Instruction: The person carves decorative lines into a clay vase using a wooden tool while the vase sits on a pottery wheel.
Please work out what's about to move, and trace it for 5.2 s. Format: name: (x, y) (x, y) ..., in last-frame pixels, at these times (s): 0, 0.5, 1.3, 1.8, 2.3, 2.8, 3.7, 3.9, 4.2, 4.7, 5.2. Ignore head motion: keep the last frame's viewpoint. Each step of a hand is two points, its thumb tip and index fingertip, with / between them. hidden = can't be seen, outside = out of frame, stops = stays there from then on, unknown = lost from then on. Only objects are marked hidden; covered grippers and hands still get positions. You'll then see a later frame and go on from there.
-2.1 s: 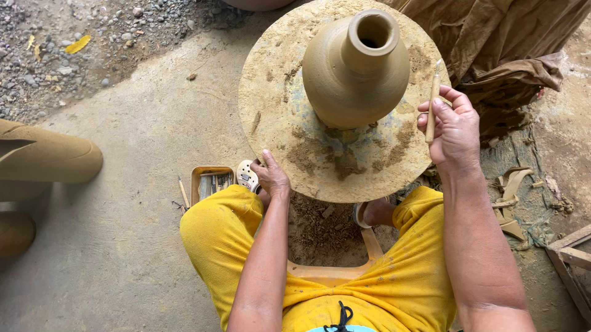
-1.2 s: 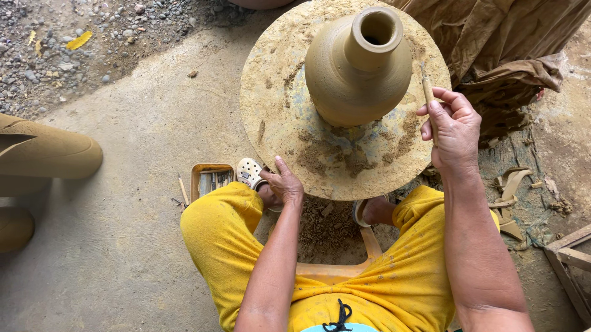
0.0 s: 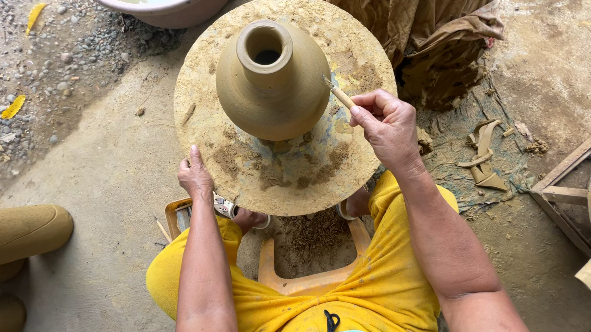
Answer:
wooden carving tool: (348, 102) (349, 103) (349, 101) (348, 101) (348, 102) (346, 108) (349, 111) (350, 110) (351, 110) (359, 108) (359, 106)
left hand: (194, 146)/(199, 167) (196, 148)/(201, 168) (198, 151)/(201, 166) (199, 154)/(198, 165) (201, 157)/(199, 169) (205, 165)/(202, 176) (221, 186)/(208, 192) (208, 181)/(205, 178) (224, 194)/(221, 195) (238, 205)/(234, 204) (212, 190)/(213, 190)

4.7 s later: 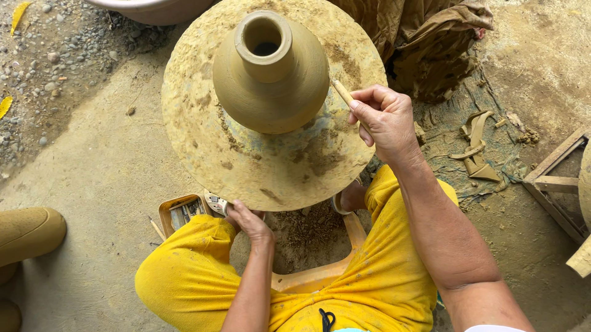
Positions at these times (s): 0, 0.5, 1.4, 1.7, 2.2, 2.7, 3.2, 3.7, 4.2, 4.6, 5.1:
wooden carving tool: (350, 101) (351, 99) (349, 99) (349, 101) (346, 102) (346, 110) (348, 111) (346, 108) (342, 104) (338, 105) (332, 108)
narrow-necked clay vase: (271, 74) (273, 72) (274, 63) (273, 62) (271, 61) (269, 60) (266, 62) (268, 64) (267, 66) stops
left hand: (234, 202)/(229, 202) (207, 188)/(208, 188) (211, 189)/(212, 187) (224, 195)/(228, 194) (222, 194)/(219, 194) (239, 199)/(231, 205) (264, 200)/(242, 203) (224, 189)/(205, 196) (231, 194)/(214, 201) (221, 191)/(208, 193) (252, 193)/(221, 194)
right hand: (352, 102)/(349, 100) (352, 99)/(349, 98) (351, 104)/(348, 99) (350, 106)/(347, 101) (347, 107)/(343, 102) (345, 106)/(341, 103) (346, 102)/(342, 101) (345, 100)/(341, 100) (340, 94)/(337, 95) (336, 98)/(334, 99) (329, 103)/(329, 104)

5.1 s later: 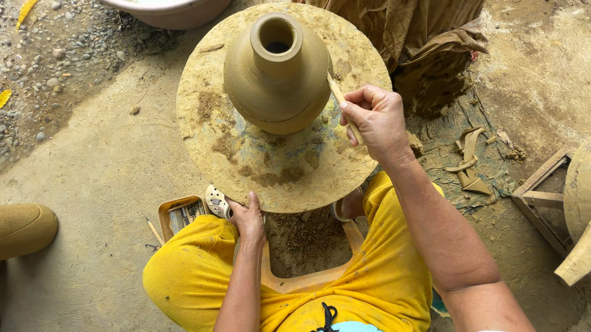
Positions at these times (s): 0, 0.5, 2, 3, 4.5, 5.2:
wooden carving tool: (344, 107) (343, 110) (335, 114) (340, 112) (334, 118) (334, 116)
round pottery wheel: (284, 107) (285, 107) (284, 104) (280, 93) (283, 97) (285, 95)
narrow-necked clay vase: (278, 74) (278, 73) (279, 70) (252, 61) (256, 66) (260, 66)
left hand: (254, 192)/(222, 193) (277, 198)/(241, 188) (298, 194)/(256, 198) (202, 157)/(182, 160) (206, 160)/(184, 160) (245, 183)/(217, 189)
right hand: (342, 102)/(341, 104) (341, 107)/(339, 109) (333, 118)/(333, 120) (341, 117)/(338, 111) (335, 120)/(330, 115) (334, 119)/(331, 113)

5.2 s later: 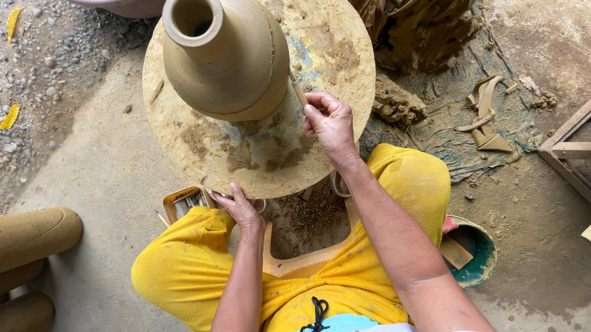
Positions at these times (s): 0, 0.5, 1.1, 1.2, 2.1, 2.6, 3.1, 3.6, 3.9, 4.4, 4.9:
wooden carving tool: (304, 101) (307, 101) (308, 101) (309, 101) (315, 107) (313, 110) (310, 111) (305, 107) (303, 107) (301, 109) (299, 113)
narrow-necked clay vase: (226, 56) (227, 58) (229, 57) (230, 56) (238, 57) (239, 58) (241, 57) (242, 55) (241, 54) (242, 50) (240, 48)
left hand: (231, 183)/(209, 190) (204, 183)/(196, 180) (239, 192)/(231, 191) (245, 191)/(235, 192) (208, 192)/(206, 191) (184, 182)/(188, 181) (198, 182)/(200, 178) (233, 193)/(234, 191) (195, 187)/(194, 187) (199, 183)/(195, 186) (254, 191)/(236, 190)
right hand: (305, 105)/(301, 99) (307, 103)/(303, 98) (311, 104)/(305, 98) (311, 104)/(306, 99) (315, 102)/(309, 97) (313, 101)/(307, 96) (307, 103)/(303, 99) (302, 110)/(302, 103) (301, 112)/(301, 107) (300, 113)/(300, 111) (300, 116)/(298, 113)

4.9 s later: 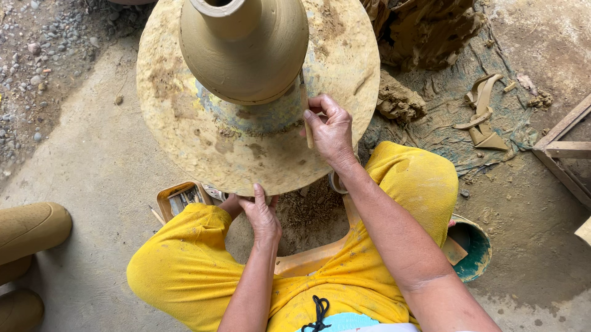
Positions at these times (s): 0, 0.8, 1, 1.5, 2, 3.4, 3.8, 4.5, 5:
wooden carving tool: (306, 108) (303, 118) (302, 121) (298, 120) (289, 116) (276, 120) (269, 135) (308, 105) (306, 106)
narrow-necked clay vase: (244, 39) (242, 39) (240, 39) (238, 38) (237, 39) stops
left hand: (256, 187)/(236, 185) (252, 191)/(237, 192) (222, 188)/(215, 193) (179, 179)/(182, 173) (196, 177)/(193, 174) (233, 184)/(224, 184) (230, 184)/(224, 182) (189, 169)/(191, 162) (191, 168)/(194, 163)
right hand: (306, 111)/(304, 108) (302, 116)/(299, 113) (303, 117)/(300, 115) (300, 113)/(296, 111) (288, 111)/(286, 109) (275, 127)/(279, 124) (267, 138)/(268, 138) (308, 102)/(303, 97) (306, 99)/(302, 97)

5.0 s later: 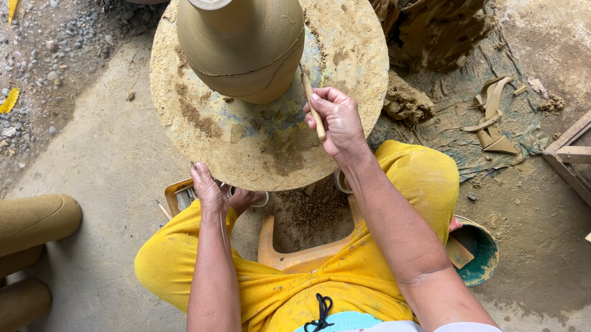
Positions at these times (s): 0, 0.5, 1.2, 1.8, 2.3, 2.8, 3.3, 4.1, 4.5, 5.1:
wooden carving tool: (312, 102) (304, 109) (297, 105) (299, 105) (305, 113) stops
narrow-necked clay vase: (241, 37) (242, 37) (241, 38) (238, 42) (238, 45) (240, 47) (243, 46) (250, 45) stops
left hand: (198, 162)/(200, 157) (208, 167)/(205, 163) (241, 180)/(233, 178) (223, 175)/(220, 182) (243, 189)/(243, 185) (201, 181)/(205, 171) (222, 179)/(218, 186) (215, 175)/(206, 177) (230, 181)/(235, 180) (239, 177)/(226, 188)
right hand: (313, 95)/(308, 93) (301, 106)/(301, 103) (295, 113)/(298, 112) (297, 113)/(298, 112) (303, 110)/(301, 109) stops

